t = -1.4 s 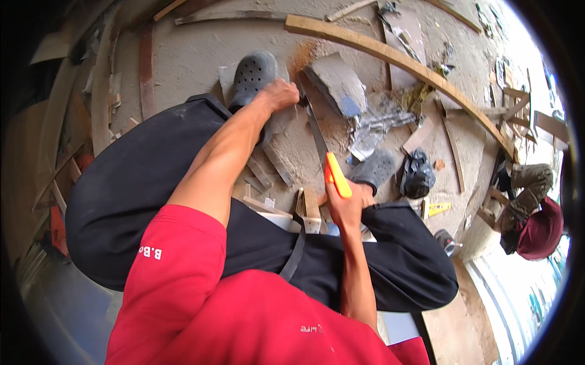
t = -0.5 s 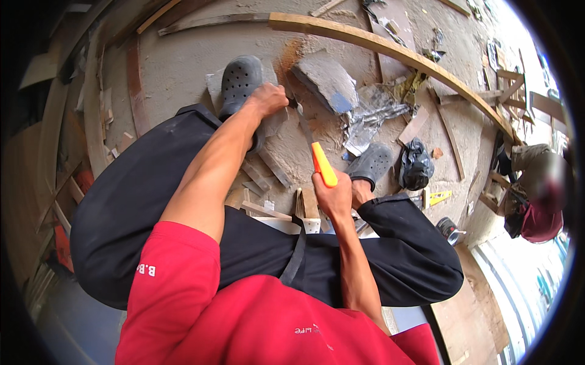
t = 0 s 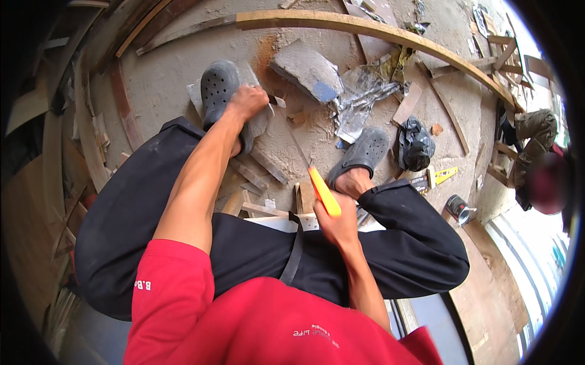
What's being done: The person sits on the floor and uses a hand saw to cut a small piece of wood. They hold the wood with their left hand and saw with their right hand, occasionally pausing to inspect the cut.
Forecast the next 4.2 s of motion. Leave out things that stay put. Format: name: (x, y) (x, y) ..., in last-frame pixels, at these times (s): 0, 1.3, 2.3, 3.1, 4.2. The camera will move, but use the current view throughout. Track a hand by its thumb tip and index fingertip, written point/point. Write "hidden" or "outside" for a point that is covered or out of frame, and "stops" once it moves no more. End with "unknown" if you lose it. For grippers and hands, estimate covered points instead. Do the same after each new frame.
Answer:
hand saw with orange and yellow handle: (307, 162) (306, 158) (298, 135) (310, 166) (302, 147)
right hand: (313, 199)/(318, 201) (319, 196)/(323, 202) (307, 178)/(313, 183) (316, 193)/(319, 196) (309, 183)/(315, 186)

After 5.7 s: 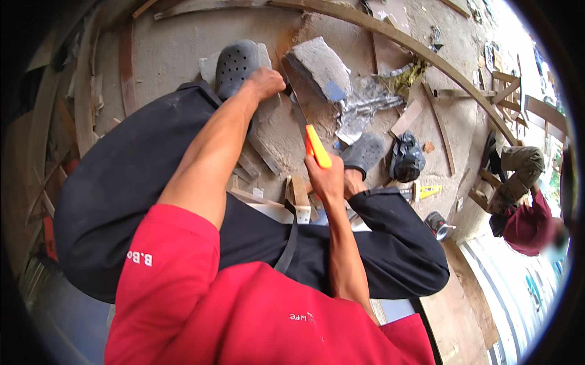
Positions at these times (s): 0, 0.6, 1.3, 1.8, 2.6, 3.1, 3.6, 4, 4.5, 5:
hand saw with orange and yellow handle: (305, 125) (306, 127) (299, 143) (305, 156) (303, 145) (304, 129) (305, 165) (307, 133) (308, 169) (305, 135)
right hand: (308, 167)/(314, 174) (310, 171)/(314, 177) (305, 181)/(308, 186) (308, 194)/(311, 198) (305, 179)/(309, 184) (306, 173)/(309, 179) (306, 189)/(310, 195) (306, 175)/(311, 182) (308, 191)/(313, 195) (308, 171)/(313, 177)

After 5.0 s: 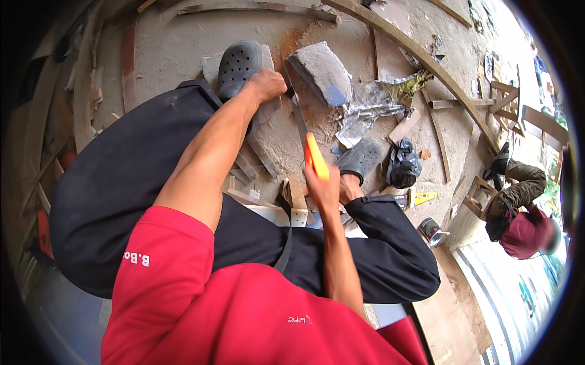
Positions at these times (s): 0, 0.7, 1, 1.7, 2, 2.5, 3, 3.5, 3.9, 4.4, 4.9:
hand saw with orange and yellow handle: (305, 133) (306, 160) (307, 157) (306, 146) (307, 147) (308, 161) (303, 128) (307, 152) (305, 147) (306, 148) (309, 164)
right hand: (307, 169)/(311, 176) (307, 186)/(311, 191) (309, 191)/(313, 196) (309, 182)/(312, 188) (308, 176)/(313, 183) (309, 190)/(313, 194) (305, 171)/(309, 175) (307, 184)/(313, 189) (307, 185)/(313, 190) (308, 186)/(313, 189) (307, 191)/(311, 193)

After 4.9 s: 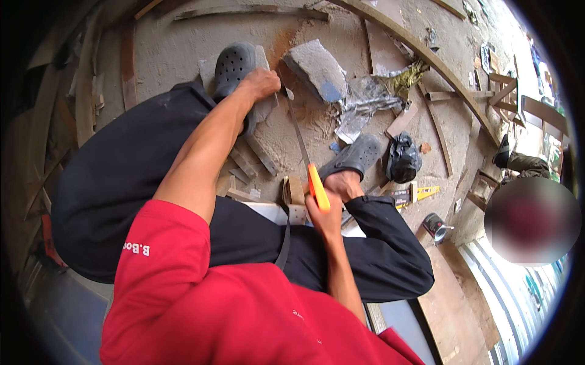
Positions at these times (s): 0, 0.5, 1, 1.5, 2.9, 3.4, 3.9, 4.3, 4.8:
hand saw with orange and yellow handle: (307, 160) (302, 121) (305, 142) (306, 160) (302, 139) (303, 122) (305, 155) (311, 146) (347, 153)
right hand: (306, 186)/(310, 188) (303, 163)/(306, 166) (307, 180)/(311, 184) (306, 185)/(312, 190) (306, 177)/(310, 181) (307, 165)/(312, 169) (307, 185)/(312, 189) (314, 178)/(319, 184) (350, 201)/(353, 199)

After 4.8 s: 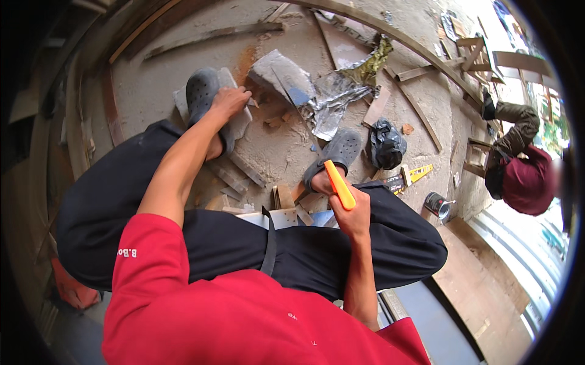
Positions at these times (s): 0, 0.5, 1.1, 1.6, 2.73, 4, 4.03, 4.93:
hand saw with orange and yellow handle: (319, 149) (344, 115) (343, 86) (361, 104) (372, 103) (297, 122) (297, 122) (290, 93)
small dark wood piece: (247, 100) (281, 89) (267, 110) (290, 140) (230, 196) (237, 109) stops
left hand: (245, 100)/(246, 97) (287, 95)/(283, 77) (287, 110)/(291, 104) (309, 142)/(307, 132) (243, 167)/(272, 149) (242, 99)/(243, 92) (243, 97)/(245, 91) (241, 115)/(238, 98)
right hand: (332, 194)/(335, 191) (341, 164)/(342, 166) (310, 147)/(316, 157) (317, 170)/(325, 179) (288, 171)/(311, 177) (279, 163)/(292, 165) (279, 162)/(293, 164) (290, 127)/(302, 134)

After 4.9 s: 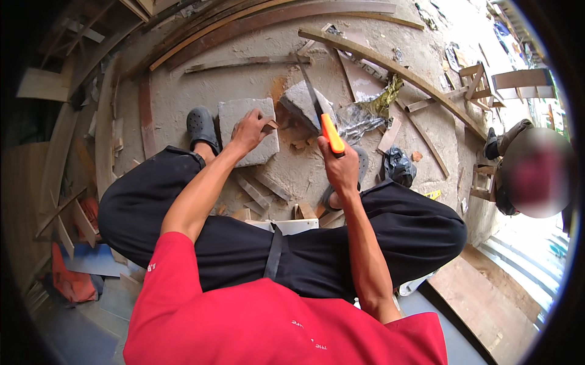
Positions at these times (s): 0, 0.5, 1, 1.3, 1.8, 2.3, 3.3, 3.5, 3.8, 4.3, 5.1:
hand saw with orange and yellow handle: (320, 111) (308, 132) (302, 143) (299, 147) (309, 137) (305, 136) (338, 87) (363, 52) (354, 33) (365, 20) (260, 107)
small dark wood piece: (265, 125) (273, 124) (272, 124) (271, 125) (270, 119) (269, 120) (289, 113) (312, 106) (324, 104) (285, 76) hidden
left hand: (271, 133)/(270, 118) (277, 122)/(274, 112) (268, 108)/(264, 117) (272, 113)/(266, 117) (270, 121)/(267, 115) (275, 123)/(270, 112) (302, 90)/(302, 105) (330, 62)/(327, 103) (331, 59)/(324, 115) (228, 87)/(234, 92) (238, 73)/(246, 76)
right hand: (319, 138)/(327, 147) (306, 157)/(314, 163) (305, 168)/(313, 171) (305, 173)/(310, 175) (311, 159)/(317, 168) (307, 158)/(313, 168) (339, 124)/(347, 128) (363, 97)/(369, 97) (346, 95)/(357, 103) (336, 78)/(345, 85) (317, 191)/(336, 192)

